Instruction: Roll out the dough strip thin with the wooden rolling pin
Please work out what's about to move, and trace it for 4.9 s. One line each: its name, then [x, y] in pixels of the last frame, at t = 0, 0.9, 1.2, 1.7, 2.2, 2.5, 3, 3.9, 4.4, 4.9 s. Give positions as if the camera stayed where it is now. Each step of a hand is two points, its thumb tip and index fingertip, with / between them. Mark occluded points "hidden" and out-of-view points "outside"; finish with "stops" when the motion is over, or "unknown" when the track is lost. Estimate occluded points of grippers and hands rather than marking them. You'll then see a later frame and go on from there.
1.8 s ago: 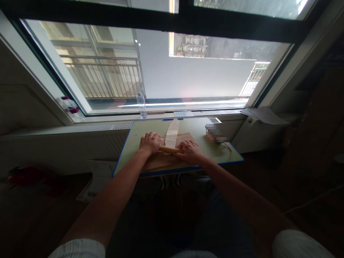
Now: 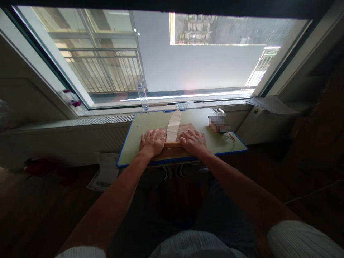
wooden rolling pin: [172, 145] [172, 141] [172, 143] [173, 145] [172, 137] [172, 140] [172, 138] [170, 140] [170, 137] [170, 133]
left hand: [164, 137]/[164, 131] [166, 130]/[163, 126] [165, 132]/[164, 128] [164, 136]/[163, 131] [165, 125]/[162, 123] [166, 130]/[163, 128] [164, 125]/[163, 123] [161, 126]/[160, 128] [166, 127]/[165, 125] [166, 117]/[164, 118]
right hand: [182, 138]/[182, 133] [180, 132]/[182, 126] [181, 134]/[183, 129] [181, 136]/[184, 132] [176, 126]/[182, 122] [177, 131]/[182, 126] [176, 126]/[183, 122] [178, 132]/[181, 127] [175, 129]/[177, 126] [172, 118]/[178, 117]

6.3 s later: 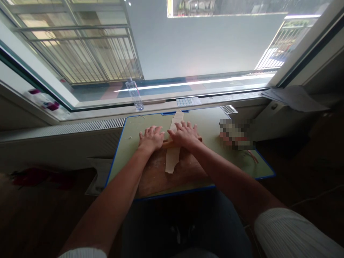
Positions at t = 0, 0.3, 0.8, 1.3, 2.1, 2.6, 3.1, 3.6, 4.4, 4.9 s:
wooden rolling pin: [171, 143] [170, 143] [171, 151] [176, 150] [186, 143] [174, 156] [174, 154] [172, 146] [175, 154] [173, 144]
pale dough strip: [174, 142] [174, 142] [174, 142] [177, 143] [181, 156] [180, 159] [181, 157] stops
left hand: [163, 132]/[161, 128] [162, 129]/[161, 125] [165, 144]/[164, 138] [170, 179]/[173, 171] [189, 200]/[190, 200] [197, 197]/[195, 191] [168, 144]/[165, 139] [165, 130]/[162, 132] [171, 147]/[168, 142] [169, 131]/[167, 132]
right hand: [169, 130]/[176, 124] [168, 126]/[175, 121] [173, 143]/[177, 134] [183, 156]/[184, 152] [192, 150]/[194, 149] [183, 157]/[182, 152] [181, 140]/[185, 132] [175, 127]/[182, 124] [178, 145]/[182, 136] [172, 129]/[178, 124]

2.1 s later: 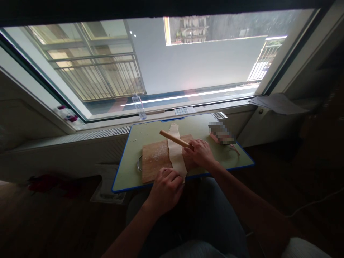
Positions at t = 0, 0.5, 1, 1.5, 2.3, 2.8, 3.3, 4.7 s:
wooden rolling pin: [181, 142] [171, 153] [171, 152] [170, 146] [172, 151] [171, 145] stops
left hand: [182, 184]/[183, 184] [187, 179]/[186, 176] [166, 143]/[164, 140] [163, 132]/[162, 135] [168, 145]/[166, 142] [167, 134]/[166, 135] [167, 133]/[166, 134] [167, 131]/[167, 128]
right hand: [186, 147]/[188, 147] [179, 153]/[178, 149] [177, 139]/[180, 134] [171, 130]/[178, 128] [174, 144]/[178, 137] [169, 131]/[175, 129] [169, 131]/[176, 129] [175, 128]/[181, 127]

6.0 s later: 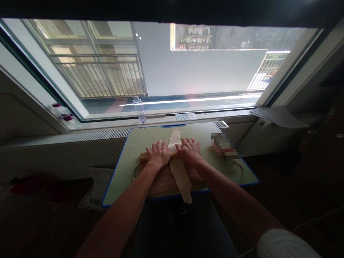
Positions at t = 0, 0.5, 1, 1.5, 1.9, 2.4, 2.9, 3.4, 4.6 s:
wooden rolling pin: [171, 156] [169, 149] [170, 158] [172, 161] [174, 157] [167, 164] [169, 165] [167, 158] [168, 160]
pale dough strip: [178, 165] [178, 165] [178, 165] [178, 165] [176, 163] [178, 178] [178, 169] stops
left hand: [167, 148]/[167, 142] [165, 134]/[163, 132] [171, 150]/[170, 145] [177, 197]/[188, 181] [184, 191]/[191, 186] [185, 220]/[190, 216] [164, 158]/[161, 150] [162, 147]/[163, 144] [163, 151]/[162, 148]
right hand: [178, 144]/[181, 139] [173, 131]/[179, 131] [178, 147]/[181, 141] [184, 163]/[183, 158] [184, 162]/[185, 160] [182, 164]/[179, 160] [177, 149]/[178, 142] [169, 141]/[174, 136] [175, 154]/[179, 147]

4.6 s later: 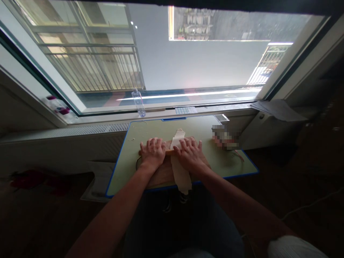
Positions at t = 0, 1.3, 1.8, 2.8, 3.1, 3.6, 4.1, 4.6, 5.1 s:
wooden rolling pin: [169, 153] [171, 148] [171, 145] [170, 149] [170, 159] [164, 153] [165, 155] [172, 155] [173, 149]
left hand: [164, 144]/[163, 141] [167, 138]/[167, 137] [167, 136]/[167, 135] [170, 140]/[168, 136] [172, 160]/[169, 150] [165, 152]/[161, 145] [168, 157]/[164, 148] [171, 157]/[171, 153] [170, 140]/[167, 137]
right hand: [176, 146]/[180, 140] [178, 141]/[180, 135] [176, 137]/[179, 132] [179, 139]/[181, 133] [180, 151]/[183, 142] [164, 137]/[168, 133] [165, 138]/[168, 136] [182, 148]/[182, 142] [181, 137]/[183, 133]

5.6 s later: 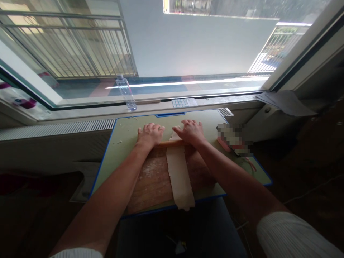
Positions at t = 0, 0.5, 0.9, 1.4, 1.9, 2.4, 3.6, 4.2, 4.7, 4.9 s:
wooden rolling pin: [170, 144] [170, 149] [170, 154] [170, 145] [170, 145] [171, 155] [171, 158] [172, 156] [172, 164] [171, 162]
left hand: [163, 128]/[161, 128] [165, 138]/[162, 132] [164, 146]/[161, 140] [165, 132]/[162, 128] [165, 130]/[162, 127] [165, 147]/[162, 141] [169, 141]/[168, 135] [171, 138]/[168, 133] [167, 151]/[165, 144] [167, 152]/[164, 145]
right hand: [174, 126]/[182, 123] [177, 136]/[183, 129] [180, 147]/[184, 137] [176, 131]/[181, 127] [176, 129]/[182, 125] [181, 148]/[186, 139] [180, 146]/[184, 137] [181, 142]/[186, 134] [181, 154]/[183, 143] [178, 151]/[182, 141]

